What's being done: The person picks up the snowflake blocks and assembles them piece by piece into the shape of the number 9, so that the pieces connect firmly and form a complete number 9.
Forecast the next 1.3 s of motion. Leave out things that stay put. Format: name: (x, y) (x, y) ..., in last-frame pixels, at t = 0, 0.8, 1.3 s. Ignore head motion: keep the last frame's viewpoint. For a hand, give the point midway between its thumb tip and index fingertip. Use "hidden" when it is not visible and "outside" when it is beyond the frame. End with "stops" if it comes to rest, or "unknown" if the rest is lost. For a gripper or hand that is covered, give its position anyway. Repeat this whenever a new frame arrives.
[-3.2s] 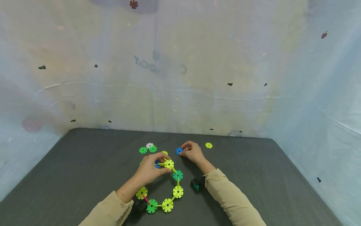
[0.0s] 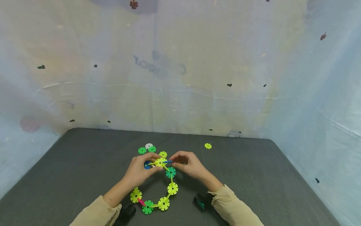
right hand: (168, 164) (161, 163) (166, 166)

